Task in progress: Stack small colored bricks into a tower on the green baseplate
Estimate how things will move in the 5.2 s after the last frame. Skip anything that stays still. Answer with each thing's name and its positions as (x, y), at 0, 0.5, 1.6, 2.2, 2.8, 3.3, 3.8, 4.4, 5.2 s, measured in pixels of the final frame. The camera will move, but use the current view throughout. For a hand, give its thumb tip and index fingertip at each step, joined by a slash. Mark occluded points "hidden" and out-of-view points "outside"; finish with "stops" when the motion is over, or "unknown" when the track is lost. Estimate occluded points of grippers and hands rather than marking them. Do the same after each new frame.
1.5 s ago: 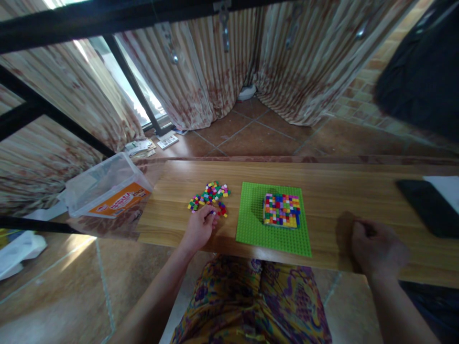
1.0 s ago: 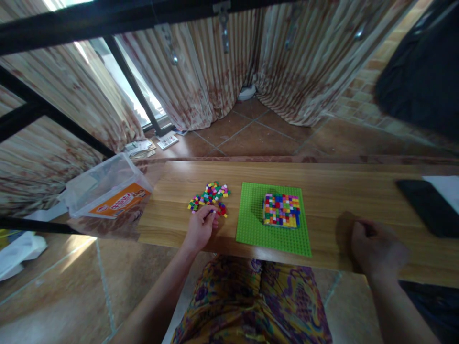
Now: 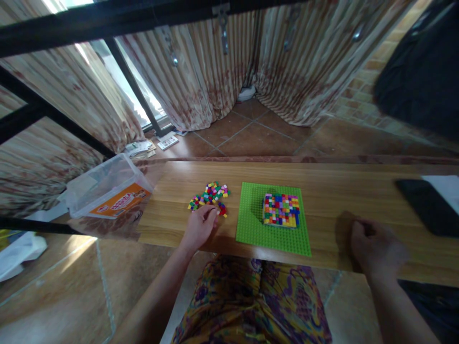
small green brick: hidden hidden hidden hidden (211, 205) (211, 207) (223, 208) (237, 209) (273, 200)
left hand: (218, 210)/(220, 214) (217, 216)/(216, 208) (212, 216)/(213, 217) (213, 214)/(214, 216) (216, 210)/(214, 207) (218, 209)/(215, 210) (218, 208)/(219, 210) (238, 214)/(242, 211) (269, 212)/(275, 202)

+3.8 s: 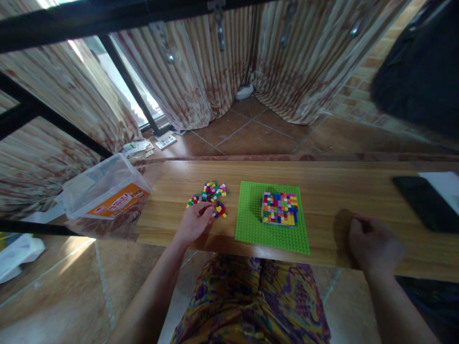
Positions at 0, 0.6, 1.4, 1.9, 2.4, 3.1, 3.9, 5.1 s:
small green brick: (221, 207) (236, 208) (271, 199) hidden hidden hidden (271, 193) (271, 193)
left hand: (216, 207)/(217, 209) (237, 213)/(241, 210) (268, 211)/(274, 200) (268, 206)/(278, 197) (267, 206)/(276, 195) (269, 204)/(276, 189) (247, 209)/(252, 199) (258, 193)/(263, 193)

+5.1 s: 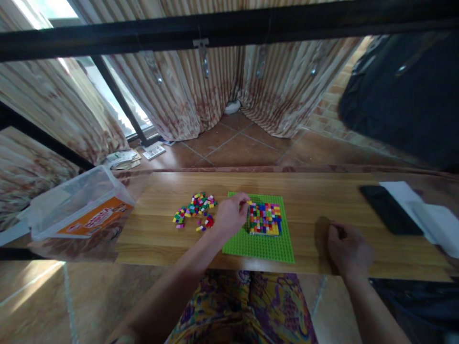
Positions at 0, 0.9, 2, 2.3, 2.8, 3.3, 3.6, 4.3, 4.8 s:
small yellow brick: hidden hidden hidden hidden hidden hidden hidden (208, 219) (224, 213)
left hand: (245, 205)/(250, 205) (252, 204)/(258, 208) (209, 217)/(216, 212) (198, 230)/(203, 227) (200, 226)/(205, 226) (205, 222)/(209, 226) (207, 219)/(212, 223) (206, 220)/(209, 222) (220, 214)/(228, 215)

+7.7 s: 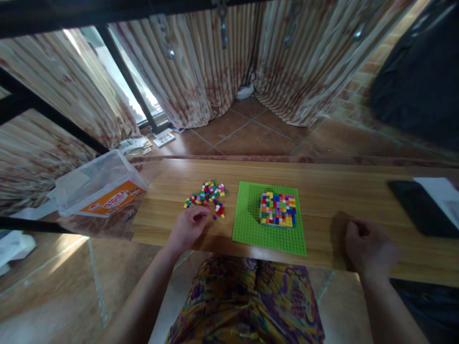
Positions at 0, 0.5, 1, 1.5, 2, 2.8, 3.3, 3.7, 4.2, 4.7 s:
small yellow brick: (222, 216) (223, 213) (223, 210) (223, 207) (241, 198) (266, 192) stops
small red brick: hidden hidden hidden hidden hidden hidden hidden hidden (221, 232) (240, 218)
left hand: (209, 216)/(213, 216) (221, 215)/(226, 217) (219, 210)/(223, 215) (221, 208)/(224, 211) (239, 200)/(246, 201) (264, 194)/(268, 197) (265, 194)/(268, 197) (263, 194)/(267, 191) (217, 230)/(220, 229) (223, 231)/(226, 235)

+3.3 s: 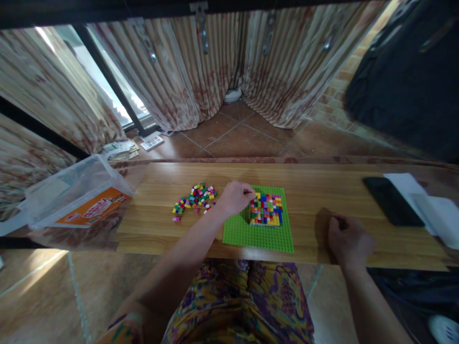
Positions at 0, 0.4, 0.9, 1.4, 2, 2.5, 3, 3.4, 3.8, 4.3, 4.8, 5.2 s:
small red brick: hidden hidden (211, 237) (229, 221) (250, 203) (255, 199) hidden hidden hidden (253, 197) stops
small red brick: hidden hidden hidden hidden hidden hidden hidden hidden hidden (213, 211) (220, 208) (238, 203)
left hand: (253, 195)/(256, 198) (251, 196)/(255, 193) (206, 234)/(210, 233) (213, 235)/(216, 239) (245, 205)/(250, 206) (253, 200)/(258, 200) (254, 199)/(256, 190) (256, 199)/(260, 195) (252, 202)/(254, 193) (208, 213)/(216, 213) (217, 210)/(223, 211) (236, 206)/(241, 206)

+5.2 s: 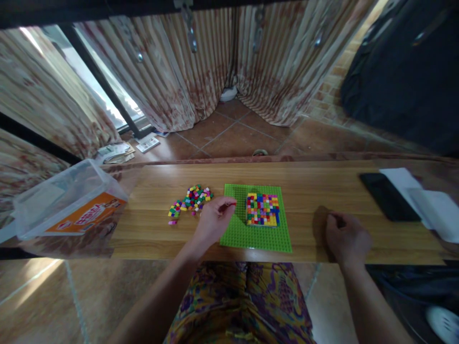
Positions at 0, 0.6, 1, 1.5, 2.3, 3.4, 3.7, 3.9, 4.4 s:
small red brick: (235, 204) (250, 198) stops
left hand: (233, 207)/(238, 207) (245, 200)/(248, 198) (246, 200)/(248, 202) (250, 193)/(254, 195) (240, 195)/(245, 197) (207, 199)/(209, 201) stops

